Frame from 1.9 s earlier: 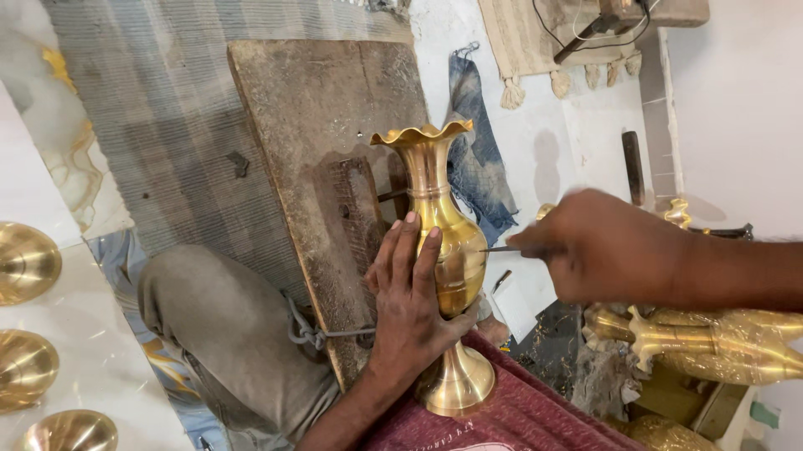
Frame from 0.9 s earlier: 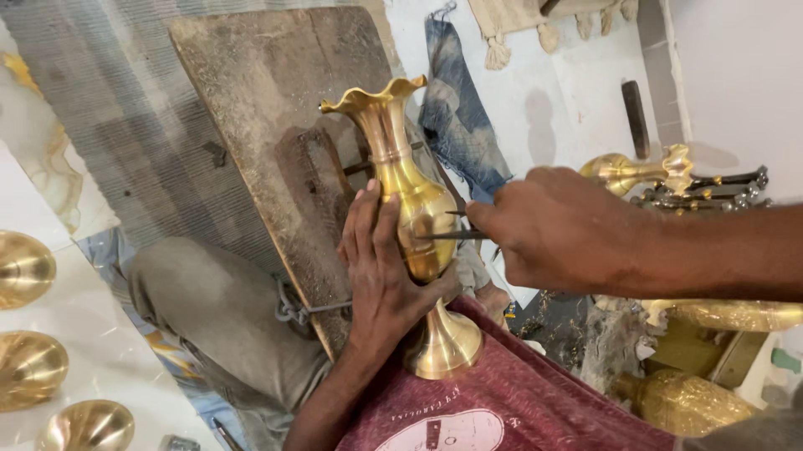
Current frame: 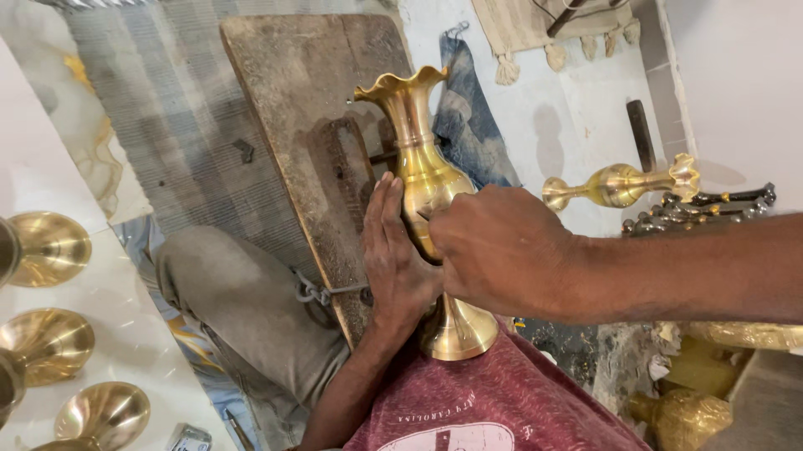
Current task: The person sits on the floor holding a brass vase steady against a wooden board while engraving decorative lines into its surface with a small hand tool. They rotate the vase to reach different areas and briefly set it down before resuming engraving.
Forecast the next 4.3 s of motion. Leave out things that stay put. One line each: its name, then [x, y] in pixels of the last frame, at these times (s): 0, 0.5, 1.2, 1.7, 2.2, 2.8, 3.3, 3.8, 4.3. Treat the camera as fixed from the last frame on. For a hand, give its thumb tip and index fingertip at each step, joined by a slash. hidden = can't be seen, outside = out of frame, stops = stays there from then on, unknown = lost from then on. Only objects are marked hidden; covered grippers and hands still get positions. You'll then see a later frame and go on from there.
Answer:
brass vase with fluted rim: [429, 198] [431, 200] [431, 206] [431, 205] [438, 203] [436, 203] [436, 201] [427, 209] [418, 214]
dark metal divider compass: [437, 215] [449, 220] [493, 223] [485, 218] [481, 212] [480, 193] [460, 184] [458, 184] [530, 141]
left hand: [466, 248]/[392, 183] [465, 244]/[393, 182] [469, 257]/[393, 180] [467, 248]/[393, 182] [460, 227]/[390, 179] [445, 190]/[397, 184] [438, 190]/[393, 180] [425, 198]/[384, 186] [380, 204]/[370, 182]
right hand: [459, 257]/[472, 254] [476, 254]/[461, 224] [503, 239]/[476, 212] [512, 242]/[489, 223] [514, 241]/[496, 229] [496, 201]/[535, 179] [486, 186]/[503, 160] [494, 203]/[489, 191] [551, 126]/[525, 109]

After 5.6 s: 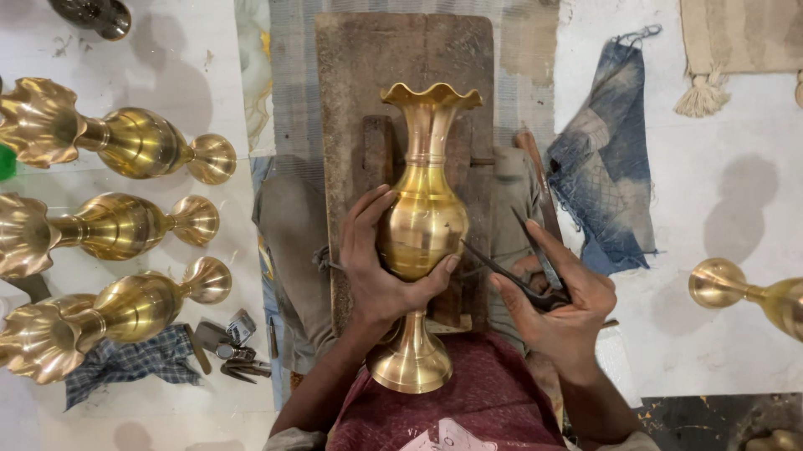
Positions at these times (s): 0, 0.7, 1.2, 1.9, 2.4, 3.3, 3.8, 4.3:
dark metal divider compass: [529, 271] [527, 242] [518, 235] [501, 227] [508, 271] [502, 239] stops
left hand: [449, 255]/[390, 192] [456, 241]/[397, 193] [455, 241]/[398, 195] [465, 264]/[401, 191] [452, 295]/[400, 189] [457, 240]/[399, 190] stops
right hand: [498, 275]/[535, 224] [502, 264]/[510, 192] [498, 262]/[495, 188] [537, 252]/[500, 205] [552, 273]/[553, 275] [527, 264]/[482, 236] [525, 259]/[497, 259] [526, 264]/[507, 263]

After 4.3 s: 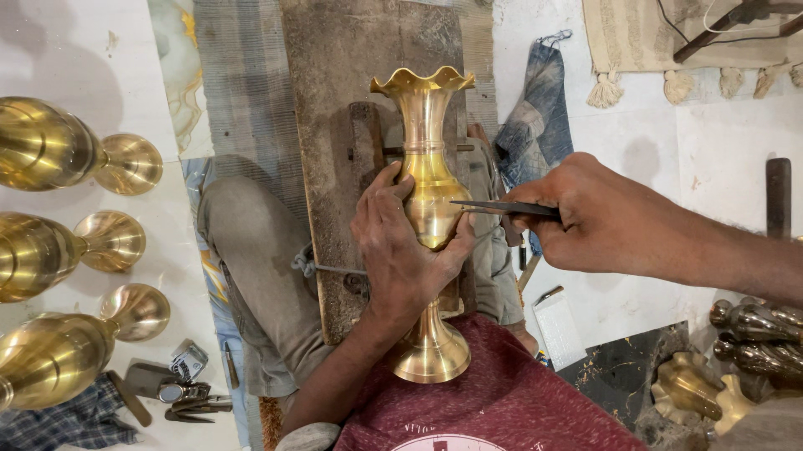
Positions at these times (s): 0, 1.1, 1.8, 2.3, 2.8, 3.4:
dark metal divider compass: [514, 209] [501, 247] [505, 210] [493, 214] [502, 212] [499, 215]
left hand: [467, 223]/[407, 181] [460, 275]/[411, 180] stops
right hand: [544, 234]/[520, 237] [532, 232]/[495, 223] [545, 230]/[508, 221] [526, 216]/[502, 202] [539, 212]/[505, 208] [537, 230]/[510, 229]

